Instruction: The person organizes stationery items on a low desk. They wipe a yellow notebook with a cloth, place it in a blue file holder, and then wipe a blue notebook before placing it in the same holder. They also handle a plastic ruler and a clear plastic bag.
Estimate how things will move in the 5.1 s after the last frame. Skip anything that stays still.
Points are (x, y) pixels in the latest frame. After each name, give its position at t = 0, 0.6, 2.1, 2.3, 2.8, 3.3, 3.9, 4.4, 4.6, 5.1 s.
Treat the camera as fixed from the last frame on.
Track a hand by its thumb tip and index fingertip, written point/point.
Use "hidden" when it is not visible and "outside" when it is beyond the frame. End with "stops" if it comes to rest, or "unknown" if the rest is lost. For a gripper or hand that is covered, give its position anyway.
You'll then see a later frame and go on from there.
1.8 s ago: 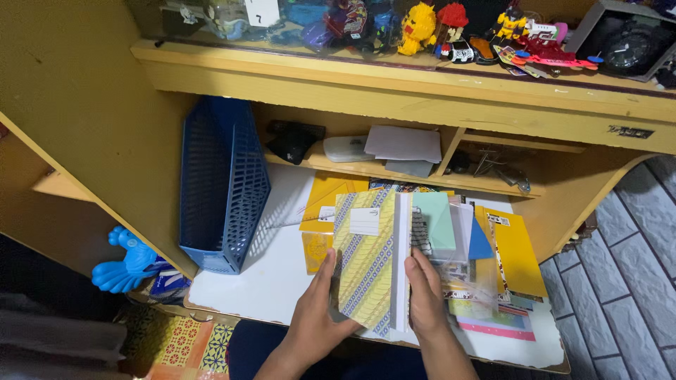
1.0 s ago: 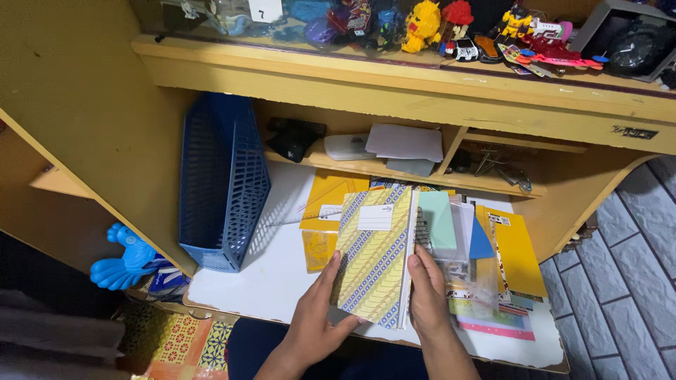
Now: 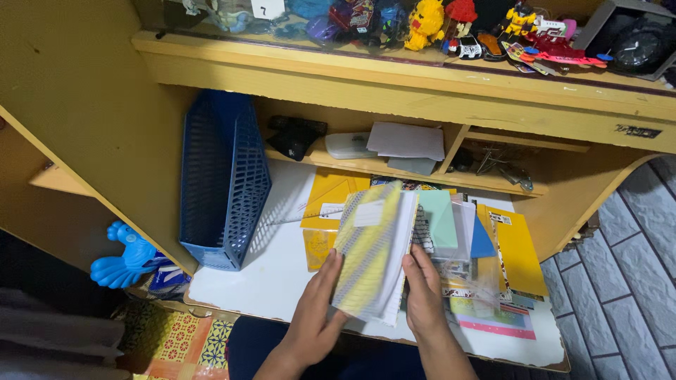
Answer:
yellow striped notebook: (372, 253) (372, 254) (321, 260) (333, 270) (318, 263) (341, 276) (313, 267) (329, 258) (339, 261) (336, 268)
left hand: (343, 313)/(335, 255) (359, 316)/(337, 255) (258, 298)/(316, 260) (283, 300)/(333, 278) (260, 295)/(314, 260) (297, 300)/(338, 283) (295, 291)/(324, 269) (309, 305)/(321, 252) (322, 305)/(329, 251) (340, 294)/(323, 246)
right hand: (406, 256)/(397, 240) (399, 269)/(392, 242) (325, 312)/(326, 257) (329, 285)/(339, 229) (310, 315)/(319, 257) (303, 298)/(311, 242) (311, 324)/(323, 253) (318, 350)/(334, 255) (332, 324)/(340, 264) (351, 321)/(344, 284)

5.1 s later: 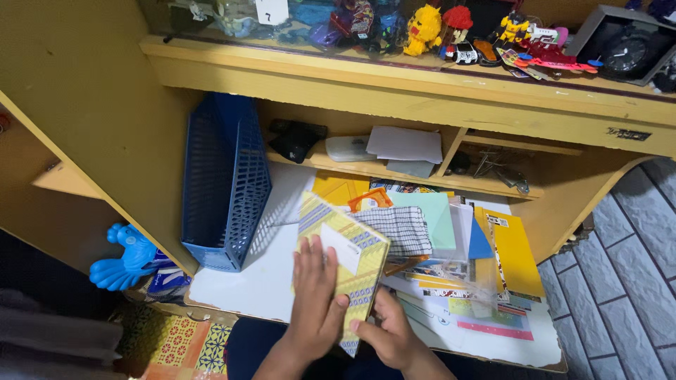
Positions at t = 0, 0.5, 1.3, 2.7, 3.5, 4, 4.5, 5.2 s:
yellow striped notebook: (340, 269) (326, 287) (356, 279) (349, 280) (351, 269) (328, 304) (355, 286) (372, 256)
left hand: (345, 294)/(327, 248) (308, 267)/(286, 235) (342, 305)/(345, 281) (339, 308)/(346, 282) (341, 280)/(342, 259) (303, 238)/(353, 250) (324, 276)/(309, 237) (338, 289)/(336, 255)
right hand: (355, 322)/(347, 286) (362, 331)/(344, 294) (396, 281)/(391, 247) (384, 276)/(383, 246) (380, 293)/(385, 245) (384, 298)/(373, 289) (399, 283)/(397, 258) (408, 263)/(395, 252)

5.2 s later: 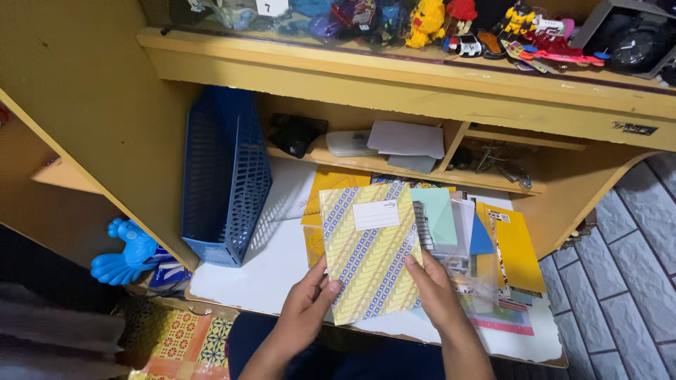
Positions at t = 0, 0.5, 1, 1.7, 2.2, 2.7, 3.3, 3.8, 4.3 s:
yellow striped notebook: (372, 251) (356, 256) (347, 281) (329, 286) (339, 271) (336, 275) (291, 252) (201, 300) (346, 286)
left hand: (337, 284)/(335, 250) (347, 284)/(314, 248) (345, 304)/(326, 259) (338, 311)/(353, 278) (324, 305)/(335, 267) (357, 299)/(316, 252) (284, 298)/(251, 242) (174, 350)/(83, 320) (325, 334)/(326, 291)
right hand: (408, 258)/(395, 247) (393, 280)/(375, 259) (360, 320)/(356, 274) (348, 319)/(343, 274) (386, 288)/(370, 264) (360, 312)/(352, 275) (327, 284)/(317, 251) (287, 297)/(263, 273) (396, 299)/(383, 274)

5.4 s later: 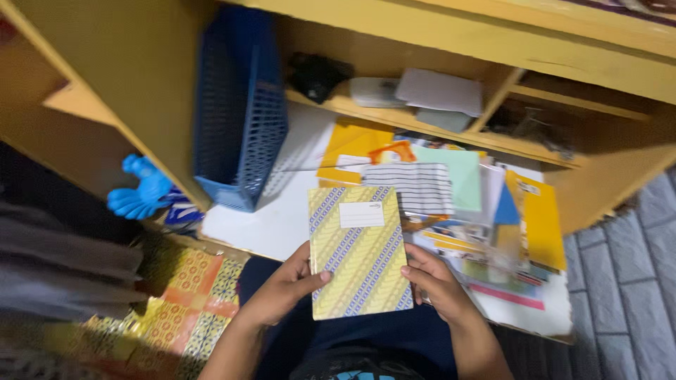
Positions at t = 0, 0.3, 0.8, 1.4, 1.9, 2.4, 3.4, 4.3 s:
yellow striped notebook: (358, 251) (314, 226) (286, 231) (286, 225) (305, 180) (307, 171) stops
small yellow card pack: (342, 204) (342, 204) (342, 204) (342, 204) (342, 204) (342, 204) (340, 217) (364, 226)
yellow booklet with white label: (354, 150) (354, 150) (342, 148) (381, 154) (396, 161) stops
left hand: (330, 275)/(337, 243) (282, 264)/(286, 225) (247, 258)/(261, 228) (247, 246)/(256, 220) (268, 184)/(285, 178) (319, 227)/(290, 198) (319, 226)/(309, 214) (333, 263)/(318, 229)
right hand: (404, 270)/(395, 245) (355, 243)/(347, 225) (327, 187)/(330, 159) (376, 198)/(370, 167) (401, 206)/(391, 174) (380, 218)/(379, 192) (332, 243)/(346, 216) (382, 245)/(396, 231)

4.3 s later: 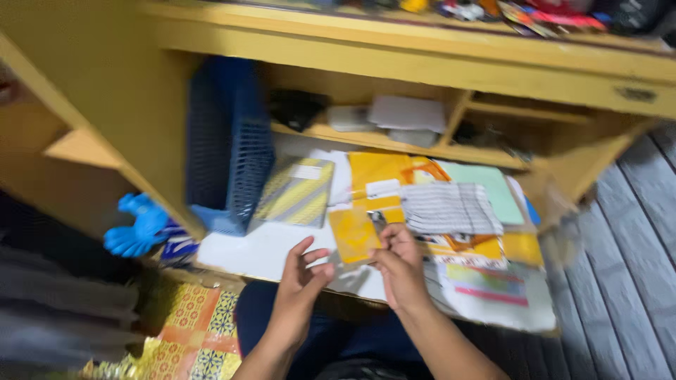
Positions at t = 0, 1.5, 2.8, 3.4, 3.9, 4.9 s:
small yellow card pack: (355, 233) outside outside outside hidden hidden
left hand: (329, 269)/(313, 240) outside outside outside outside (409, 290)/(421, 249)
right hand: (373, 250)/(385, 237) outside outside outside outside (588, 324)/(629, 305)

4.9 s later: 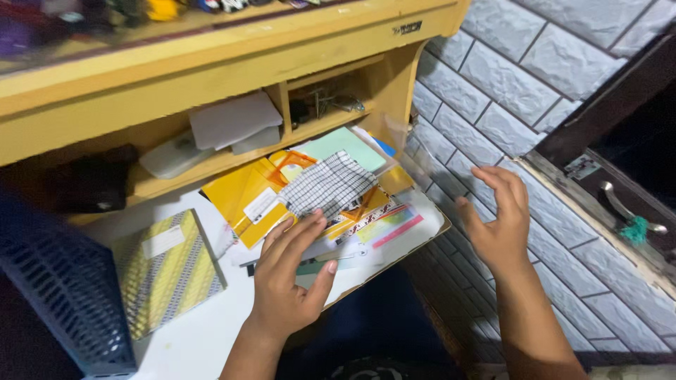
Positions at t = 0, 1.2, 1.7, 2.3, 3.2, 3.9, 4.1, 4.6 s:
white checkered cloth: (327, 187) (296, 190) (231, 195) (222, 212) (244, 202) (377, 158) (386, 126) (391, 123)
orange plastic stencil ruler: (322, 190) (322, 190) (322, 190) (322, 190) (325, 189) (374, 164) stops
mint green notebook: (344, 151) (344, 151) (344, 151) (344, 151) (344, 151) (344, 151) (344, 151) (367, 160)
clear plastic bag: (407, 153) (449, 135) (435, 138) (435, 138) (435, 138) (435, 138) (435, 138) (444, 142)
left hand: (332, 262)/(321, 221) (262, 193)/(260, 184) (231, 230)/(221, 217) (239, 266)/(224, 250) (239, 236)/(235, 221) (343, 180)/(339, 161) (377, 175)/(374, 156) (369, 186)/(371, 173)
right hand: (460, 200)/(474, 172) (411, 161)/(410, 150) (368, 180)/(365, 167) (345, 193)/(339, 180) (331, 216)/(322, 193) (398, 161)/(393, 141) (410, 154)/(406, 133) (422, 162)/(419, 156)

